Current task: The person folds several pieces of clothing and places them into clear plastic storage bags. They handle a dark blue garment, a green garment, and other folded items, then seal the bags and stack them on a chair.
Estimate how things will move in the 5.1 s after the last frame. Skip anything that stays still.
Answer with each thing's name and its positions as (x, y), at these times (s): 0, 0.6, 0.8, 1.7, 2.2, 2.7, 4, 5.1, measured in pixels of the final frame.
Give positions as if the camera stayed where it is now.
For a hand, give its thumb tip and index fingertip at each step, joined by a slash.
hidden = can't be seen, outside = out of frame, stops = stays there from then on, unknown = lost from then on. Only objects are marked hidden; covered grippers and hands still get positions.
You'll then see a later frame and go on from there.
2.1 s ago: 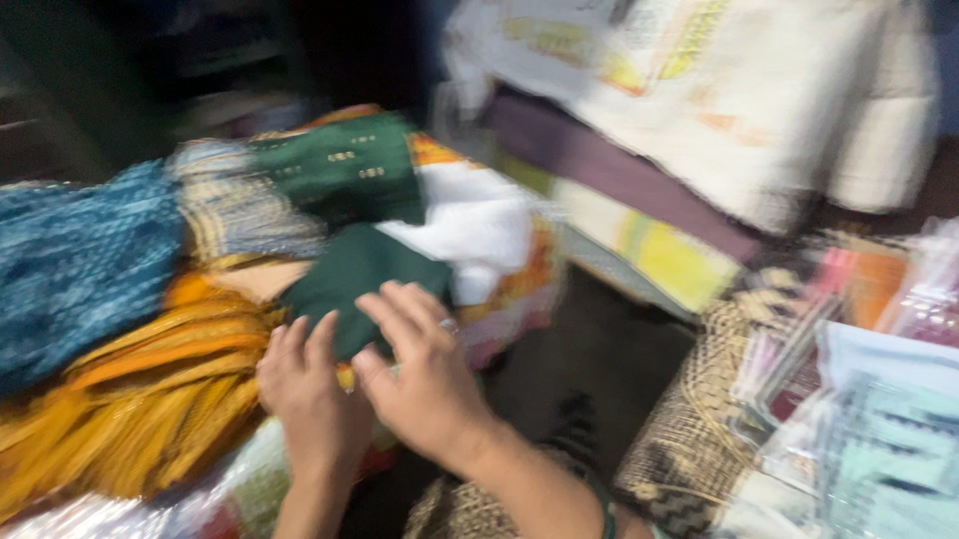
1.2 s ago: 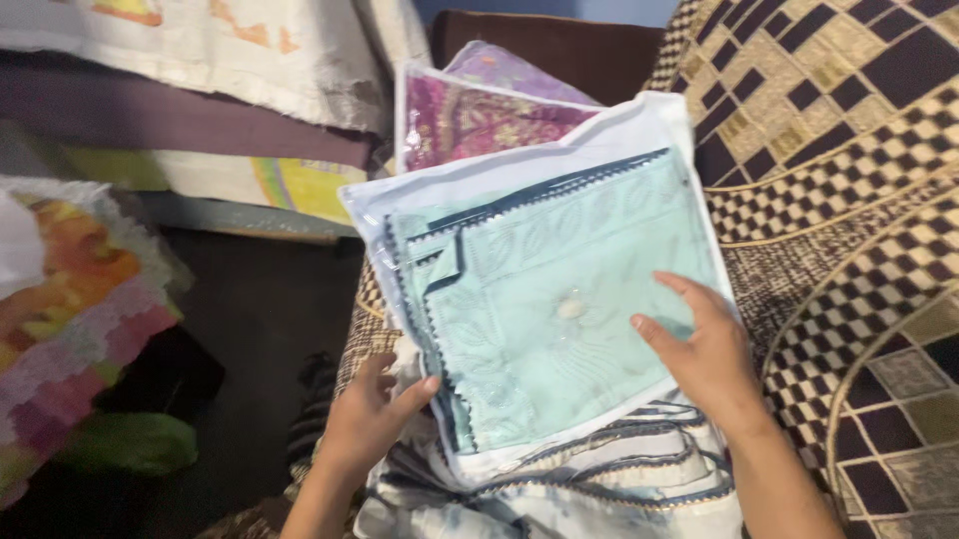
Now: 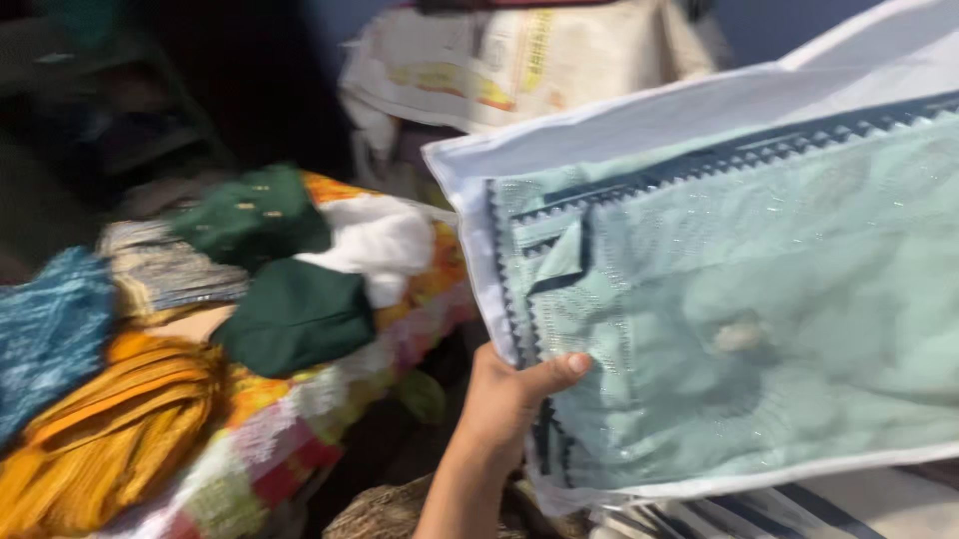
clear plastic bag with mint green saree: (727, 292) outside outside (4, 440) outside (51, 419) outside (50, 405)
green garment with gold dots: (255, 214) (255, 214) (255, 214) (255, 214) (255, 214) (255, 214) (141, 207) (369, 200)
left hand: (582, 364)/(576, 335) outside outside (62, 496)/(34, 447) outside (25, 425)/outside (119, 180)/(96, 162) outside
right hand: (839, 291)/(850, 262) (178, 158)/(205, 135) (127, 193)/(54, 246) (168, 387)/(153, 396) (196, 369)/(188, 379) (236, 339)/(252, 325) (311, 234)/(331, 226) (191, 360)/(229, 313)

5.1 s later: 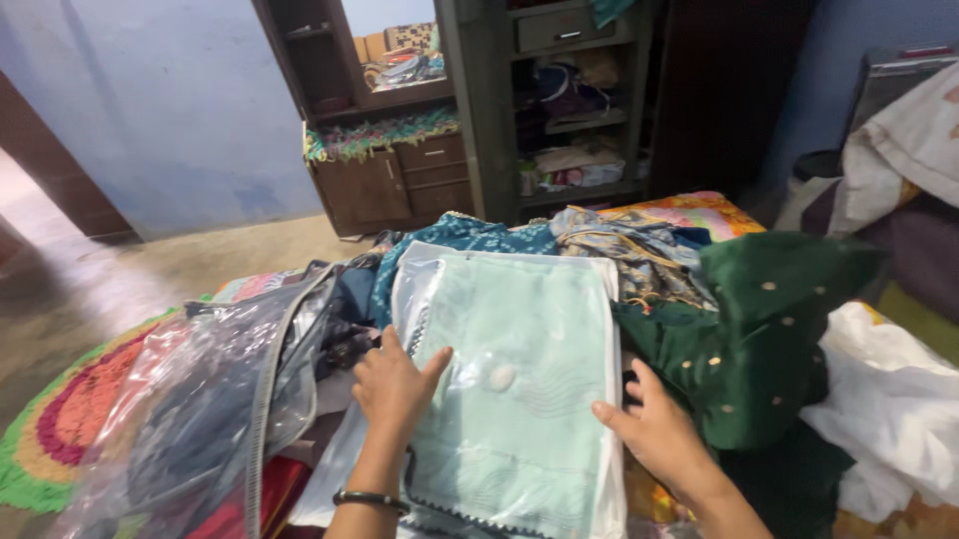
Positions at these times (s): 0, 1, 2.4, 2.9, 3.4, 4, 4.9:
clear plastic bag with mint green saree: (502, 389) (772, 369) (709, 349) (709, 343) (724, 324) (614, 333) (810, 458)
teal garment with white pattern: (465, 240) (465, 240) (457, 238) (403, 300) (381, 322) stops
dark blue blouse with silver trim: hidden hidden hidden (522, 269) (478, 258) (476, 135) (512, 324)
left hand: (448, 354)/(387, 331) (608, 309)/(588, 299) (399, 210)/(399, 199) (436, 311)/(406, 314) (521, 267)/(511, 263) outside outside
right hand: (599, 402)/(639, 363) (914, 397)/(905, 382) (839, 377)/(854, 354) (832, 371)/(853, 352) (829, 362)/(836, 337) (633, 382)/(659, 355) (612, 420)/(603, 403)

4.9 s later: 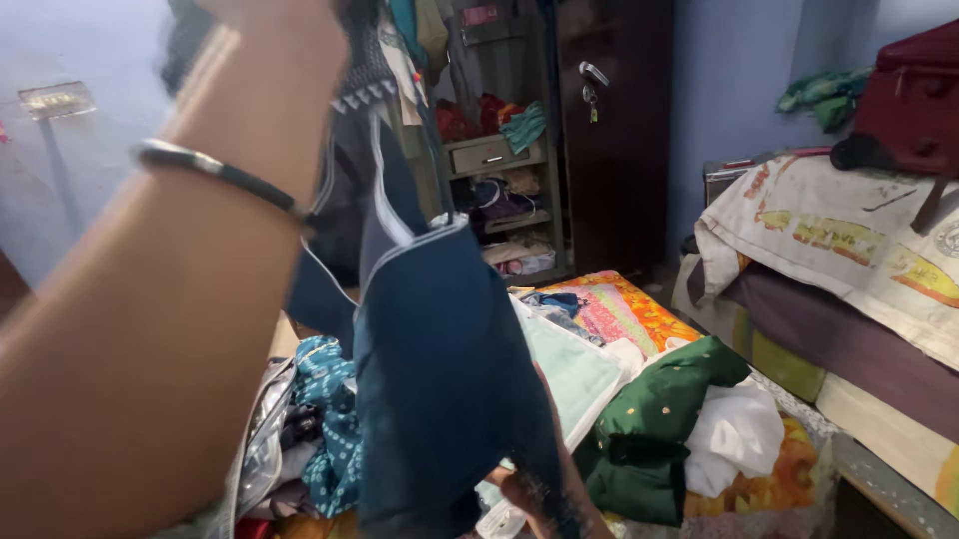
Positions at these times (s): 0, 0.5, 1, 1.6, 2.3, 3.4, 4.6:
clear plastic bag with mint green saree: (562, 374) (516, 347) stops
dark blue blouse with silver trim: (427, 344) (512, 463) (488, 459) (488, 448) (463, 442) (420, 424) (425, 384)
left hand: (359, 35)/(374, 43) (449, 342)/(440, 337) (378, 486)/(335, 478) (378, 449)/(366, 439) (482, 369)/(486, 361) (423, 327)/(450, 322) (395, 290)/(435, 287)
right hand: (510, 418)/(509, 413) (632, 398)/(617, 393) (606, 509)/(608, 468) (585, 427)/(568, 427) (534, 385)/(523, 388) (549, 516)/(538, 438) (532, 432)/(534, 429)

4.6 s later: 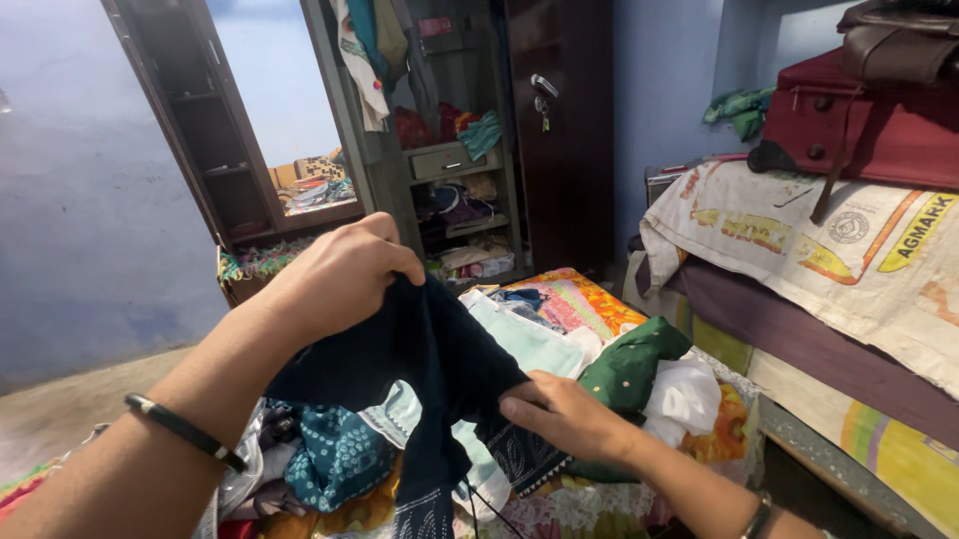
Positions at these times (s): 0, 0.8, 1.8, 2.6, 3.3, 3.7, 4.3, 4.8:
dark blue blouse with silver trim: (412, 367) (437, 379) (446, 426) (447, 434) (454, 431) (455, 438) (461, 444) (462, 430)
left hand: (385, 281)/(420, 278) (384, 286)/(390, 282) (377, 358)/(379, 339) (502, 436)/(482, 407) (503, 461)/(495, 483) (548, 538)/(545, 485) outside (393, 269)/(404, 278)
right hand: (507, 406)/(508, 406) (523, 398)/(537, 373) (541, 349)/(540, 331) (546, 377)/(569, 365) (519, 495)/(513, 510) (538, 445)/(533, 455) (548, 433)/(543, 446) (563, 427)/(566, 440)

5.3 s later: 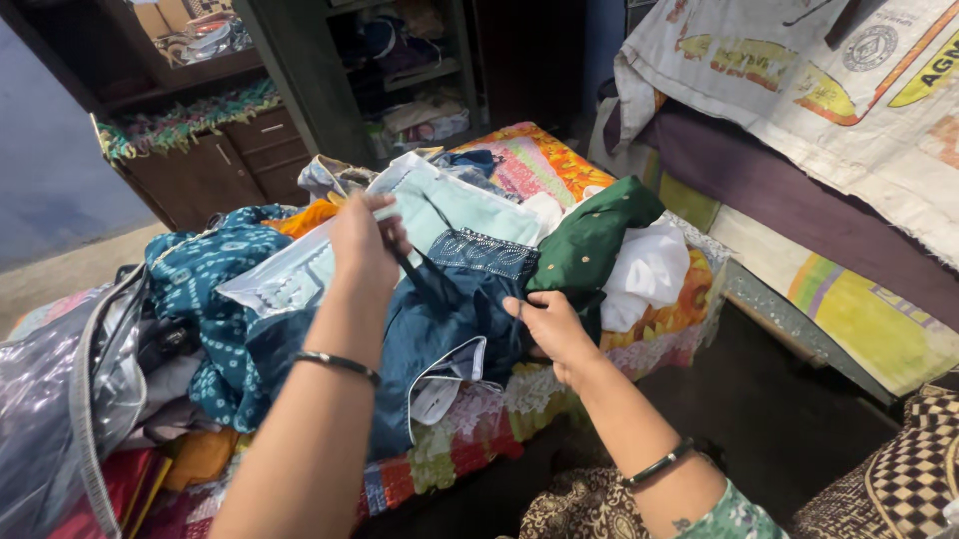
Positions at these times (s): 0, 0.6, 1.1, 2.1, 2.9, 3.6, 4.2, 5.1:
dark blue blouse with silver trim: (427, 329) (374, 343) (360, 353) (359, 362) (354, 349) (375, 353) (383, 365) (432, 350)
left hand: (382, 201)/(388, 206) (460, 299)/(447, 279) (455, 314)/(458, 303) (491, 369)/(440, 311) (397, 329)/(385, 318) (368, 353)/(389, 341) (320, 371)/(315, 374) (396, 364)/(370, 335)
right hand: (506, 296)/(517, 300) (484, 271)/(479, 271) (474, 290)/(451, 277) (492, 327)/(487, 270) (478, 291)/(463, 301) (407, 334)/(403, 334) (426, 330)/(424, 327) (470, 274)/(399, 299)

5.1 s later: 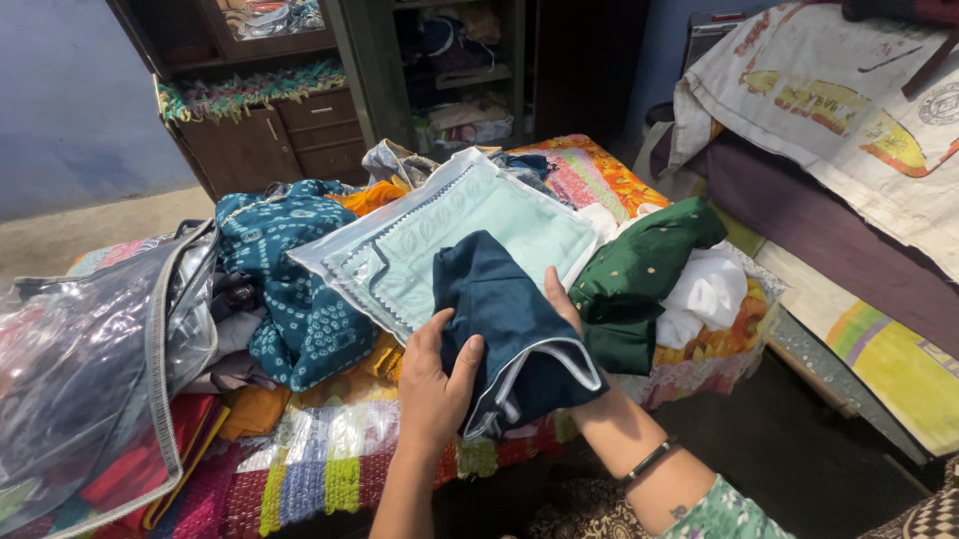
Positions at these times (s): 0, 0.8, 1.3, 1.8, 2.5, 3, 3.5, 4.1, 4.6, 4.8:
clear plastic bag with mint green saree: (457, 232) (457, 232) (462, 266) (458, 263) (438, 269) (443, 259) (425, 261) (440, 258) (441, 266) (439, 268)
dark blue blouse with silver trim: (506, 332) (419, 320) (323, 321) (314, 326) (285, 320) (279, 325) (239, 325) (330, 316) (322, 314) (320, 316)
left hand: (474, 341)/(448, 311) (376, 334)/(387, 319) (296, 344)/(319, 321) (285, 348)/(304, 323) (254, 352)/(280, 326) (247, 356)/(280, 324) (213, 366)/(247, 335) (296, 342)/(324, 323) (290, 344)/(311, 325) (291, 346)/(311, 326)
right hand: (552, 265)/(478, 280) (490, 300)/(480, 294) (536, 289)/(559, 269) (525, 309)/(543, 289) (459, 378)/(465, 335) (448, 353)/(410, 314) (380, 388)/(399, 353) (395, 390)/(409, 368) (441, 364)/(430, 353) (438, 358)/(433, 354)

